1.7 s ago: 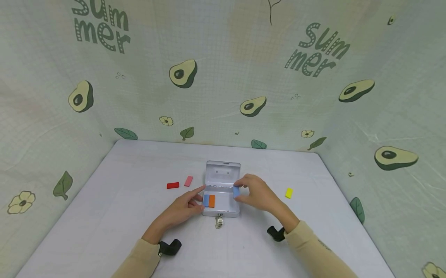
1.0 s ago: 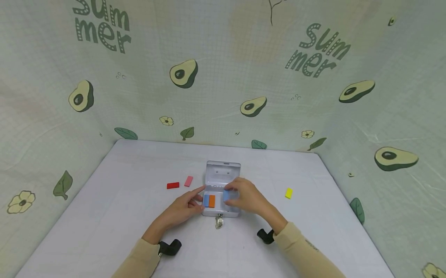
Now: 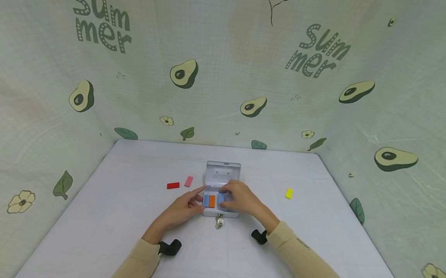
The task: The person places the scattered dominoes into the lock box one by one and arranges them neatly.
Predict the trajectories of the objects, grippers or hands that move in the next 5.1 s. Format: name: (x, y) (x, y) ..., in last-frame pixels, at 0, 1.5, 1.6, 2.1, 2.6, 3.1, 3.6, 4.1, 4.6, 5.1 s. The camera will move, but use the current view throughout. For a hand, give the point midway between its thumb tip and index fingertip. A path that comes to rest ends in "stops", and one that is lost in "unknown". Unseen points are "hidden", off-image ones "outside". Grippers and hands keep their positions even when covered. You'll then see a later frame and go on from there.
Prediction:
right hand: (221, 202) (217, 205) (217, 205) (217, 206) (216, 205) (216, 205) (216, 205) (219, 202) (225, 200) (232, 199)

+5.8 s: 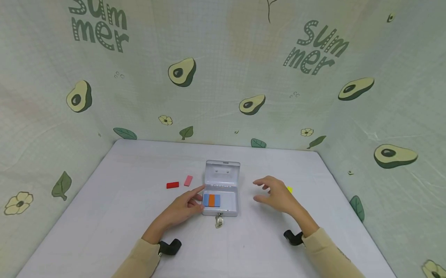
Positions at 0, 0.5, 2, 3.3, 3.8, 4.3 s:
yellow domino: (290, 190) (290, 190) (289, 191) (288, 192) (280, 190) (269, 190)
right hand: (256, 193) (278, 193) (291, 195) (291, 196) (283, 194) (271, 192)

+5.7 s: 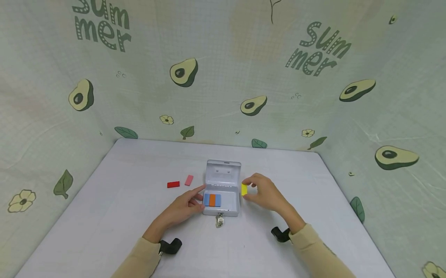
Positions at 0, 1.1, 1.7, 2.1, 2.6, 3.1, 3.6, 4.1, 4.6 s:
yellow domino: (244, 190) (232, 194) (228, 195) (226, 198) stops
right hand: (244, 193) (232, 198) (229, 200) (226, 202) (225, 203) stops

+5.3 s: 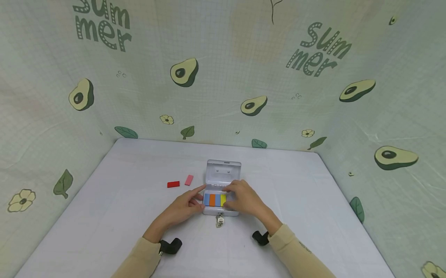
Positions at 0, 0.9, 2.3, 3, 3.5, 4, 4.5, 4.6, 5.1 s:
right hand: (224, 201) (232, 196) (240, 196) stops

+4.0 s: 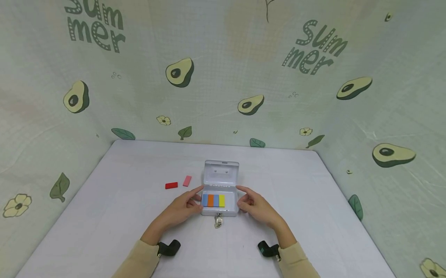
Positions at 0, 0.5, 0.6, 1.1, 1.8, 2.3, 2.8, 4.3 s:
left hand: (204, 199) (204, 200) (204, 200) (202, 198) (190, 182) stops

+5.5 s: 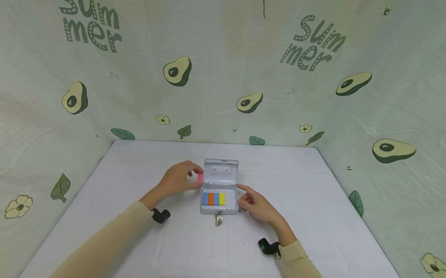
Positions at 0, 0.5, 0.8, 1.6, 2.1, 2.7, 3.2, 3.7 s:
pink domino: (201, 178) (214, 187) (219, 191) (226, 196) stops
left hand: (202, 181) (216, 192) (222, 194) (229, 199) stops

